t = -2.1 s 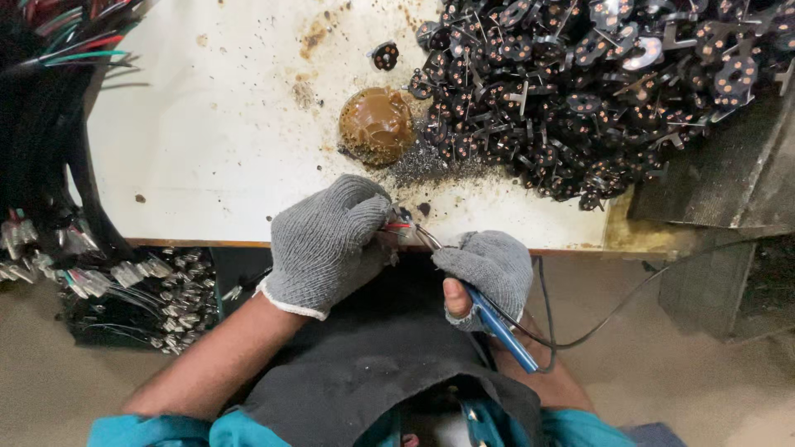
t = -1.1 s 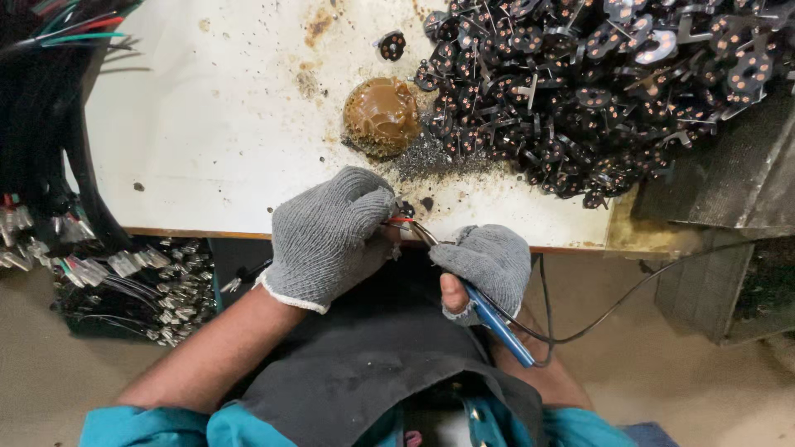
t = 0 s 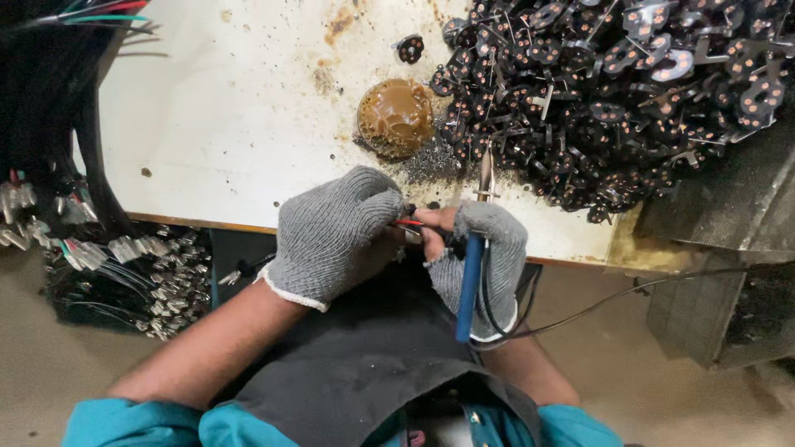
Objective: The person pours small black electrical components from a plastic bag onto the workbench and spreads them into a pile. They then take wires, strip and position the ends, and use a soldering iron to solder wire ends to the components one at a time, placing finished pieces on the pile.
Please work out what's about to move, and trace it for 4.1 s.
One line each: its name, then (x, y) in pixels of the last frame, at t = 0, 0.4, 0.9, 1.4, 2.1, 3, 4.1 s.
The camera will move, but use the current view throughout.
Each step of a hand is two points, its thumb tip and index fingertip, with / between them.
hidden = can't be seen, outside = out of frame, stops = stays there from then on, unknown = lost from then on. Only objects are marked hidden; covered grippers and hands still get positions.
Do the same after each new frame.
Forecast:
blue-handled soldering iron: (476, 242) (474, 245) (480, 237) (498, 247) (486, 263) (502, 229) (495, 263)
black cable with red, green and white wires: (402, 223) (403, 223) (406, 225) (401, 241) (396, 247) (308, 108) (385, 265)
small black disc component with copper contacts: (409, 210) (409, 211) (412, 210) (415, 229) (383, 198) (325, 65) (429, 240)
left hand: (396, 236)/(397, 211) (397, 234)/(393, 211) (404, 244)/(395, 213) (401, 248)/(393, 244) (400, 255)/(391, 246) (342, 121)/(325, 113) (400, 288)/(396, 278)
right hand: (426, 232)/(435, 219) (424, 229)/(441, 222) (408, 228)/(451, 210) (430, 245)/(445, 228) (421, 250)/(442, 241) (440, 213)/(484, 200) (421, 245)/(443, 225)

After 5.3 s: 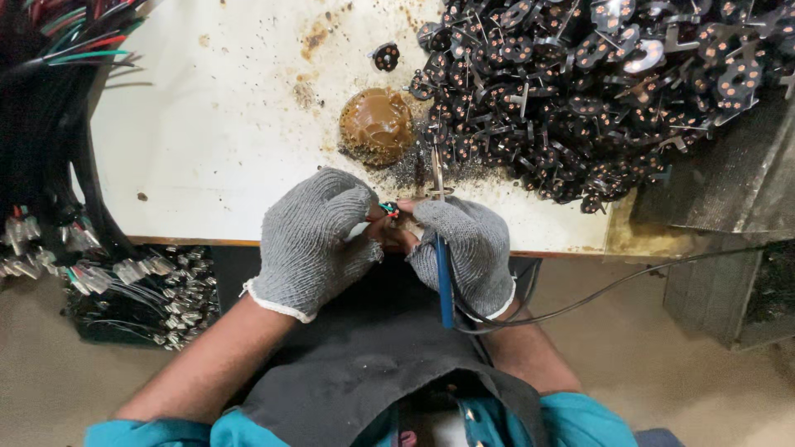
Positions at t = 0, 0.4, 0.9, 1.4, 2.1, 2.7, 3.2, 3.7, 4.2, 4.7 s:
blue-handled soldering iron: (442, 238) (442, 239) (452, 289) (442, 289) (445, 290) (442, 293) (444, 295) (466, 265) (456, 293) (447, 295)
right hand: (399, 232)/(404, 204) (402, 230)/(404, 205) (415, 276)/(423, 245) (417, 271)/(411, 253) (420, 271)/(419, 250) (419, 273)/(413, 258) (420, 275)/(413, 256) (431, 267)/(443, 235) (426, 273)/(428, 252) (422, 274)/(417, 257)

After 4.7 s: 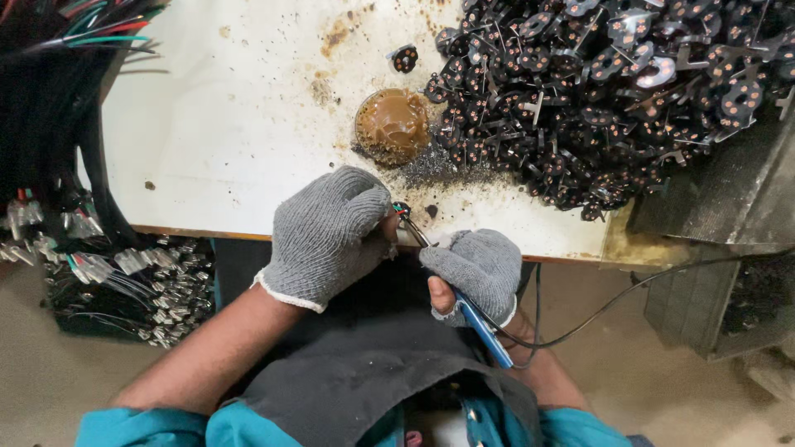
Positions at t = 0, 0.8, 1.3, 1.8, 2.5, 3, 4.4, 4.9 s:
blue-handled soldering iron: (457, 294) (505, 190) (511, 255) (481, 253) (465, 239) (450, 270) (475, 248) (469, 239)
small black disc component with copper contacts: hidden hidden (453, 214) (422, 229) (433, 215) (433, 228) (431, 218) (420, 217)
left hand: (390, 221)/(381, 216) (396, 218)/(382, 215) (395, 218)/(384, 213) (392, 221)/(383, 213) (388, 221)/(379, 215) (389, 227)/(380, 220) (486, 111)/(523, 30) (106, 140)/(75, 133)
right hand: (432, 273)/(428, 256) (459, 165)/(496, 160) (460, 221)/(485, 223) (429, 231)/(438, 225) (438, 228)/(444, 215) (434, 274)/(422, 266) (447, 225)/(454, 204) (415, 235)/(432, 206)

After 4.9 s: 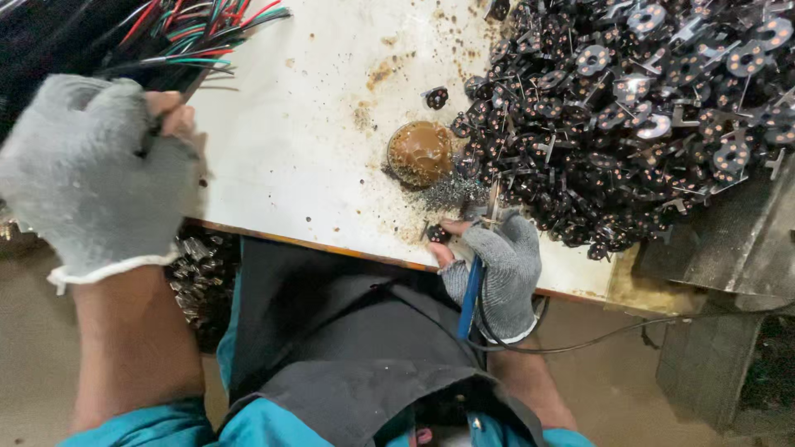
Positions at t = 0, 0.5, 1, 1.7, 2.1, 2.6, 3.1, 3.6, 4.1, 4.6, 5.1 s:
blue-handled soldering iron: (479, 258) (478, 260) (532, 274) (503, 292) (518, 292) (504, 295) (495, 258) (491, 261) (478, 267) (488, 293) (481, 305)
black cable with red, green and white wires: hidden hidden (387, 247) (418, 289) (419, 281) (409, 277) (355, 151) (354, 153) (371, 227) (414, 243) (418, 241)
left hand: (189, 137)/(170, 128) (161, 149)/(132, 126) (349, 271)/(345, 252) (407, 332)/(410, 279) (434, 299)/(444, 277) (425, 295)/(421, 282) (379, 159)/(364, 153) (384, 162)/(366, 156) (395, 232)/(387, 229) (417, 251)/(418, 241) (424, 249)/(412, 238)
right hand: (430, 250)/(449, 225) (427, 252)/(451, 230) (456, 272)/(477, 250) (440, 288)/(452, 277) (449, 295)/(455, 288) (437, 289)/(444, 283) (446, 235)/(475, 231) (444, 246)/(461, 232) (426, 258)/(452, 234) (457, 291)/(475, 256) (455, 285)/(461, 269)

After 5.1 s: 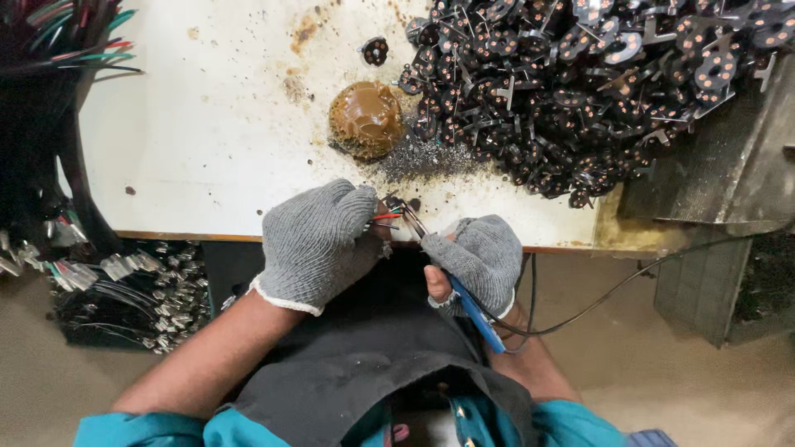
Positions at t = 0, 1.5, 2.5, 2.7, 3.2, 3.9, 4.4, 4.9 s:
blue-handled soldering iron: (453, 281) (445, 285) (461, 266) (465, 258) (465, 226) (474, 234) (469, 254) (484, 221)
small black disc component with copper contacts: (395, 205) (395, 205) (392, 204) (391, 205) (392, 205) (402, 197) (375, 204) (297, 75)
black cable with red, green and white wires: (376, 220) (376, 215) (375, 216) (374, 218) (376, 217) (394, 233) (378, 254) (276, 122)
left hand: (385, 227)/(369, 218) (379, 223)/(364, 214) (373, 229)/(357, 213) (373, 229)/(357, 214) (373, 232)/(357, 216) (385, 235)/(379, 232) (372, 261)/(361, 256) (315, 128)/(291, 127)
right hand: (424, 262)/(427, 244) (424, 267)/(418, 251) (423, 258)/(446, 236) (432, 266)/(445, 226) (415, 223)/(452, 194) (405, 241)/(418, 227) (403, 245)/(439, 229) (417, 209)/(462, 198)

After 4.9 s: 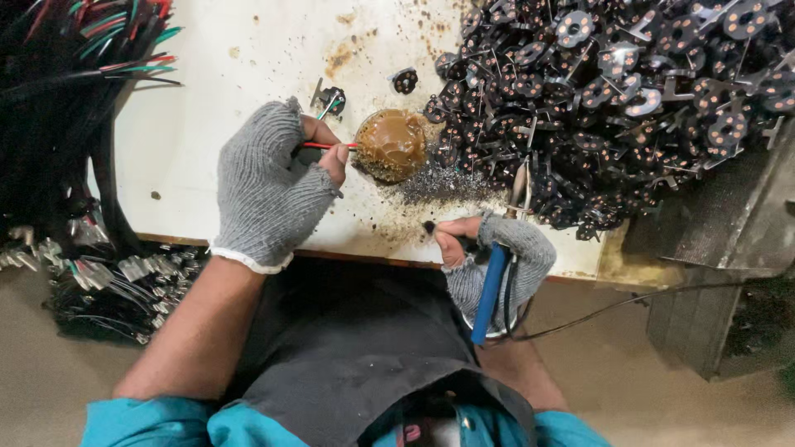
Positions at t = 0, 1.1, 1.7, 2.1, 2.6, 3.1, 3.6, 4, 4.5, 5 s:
blue-handled soldering iron: (501, 252) (489, 275) (450, 263) (453, 257) (457, 270) (451, 303) (436, 307) (443, 307) (435, 313) (493, 278)
small black disc component with copper contacts: (332, 101) (406, 232) (415, 239) (405, 229) (408, 231) (404, 226) (403, 226) (401, 228) stops
black cable with red, green and white wires: (311, 145) (365, 272) (396, 238) (393, 228) (396, 231) (393, 227) (393, 226) (391, 229) stops
left hand: (347, 152)/(325, 150) (374, 296)/(366, 285) (391, 274)/(389, 257) (390, 238)/(386, 232) (399, 238)/(386, 232) (394, 235)/(385, 230) (388, 244)/(381, 234) (390, 246)/(381, 238) (391, 243)/(380, 238) (394, 238)/(383, 235)
right hand: (435, 235)/(482, 229) (422, 261)/(442, 237) (410, 249)/(415, 223) (409, 243)/(422, 221) (410, 271)/(426, 233) (425, 287)/(427, 265) (419, 293)/(415, 274) (423, 289)/(420, 272) (421, 291)/(416, 282) (456, 264)/(455, 264)

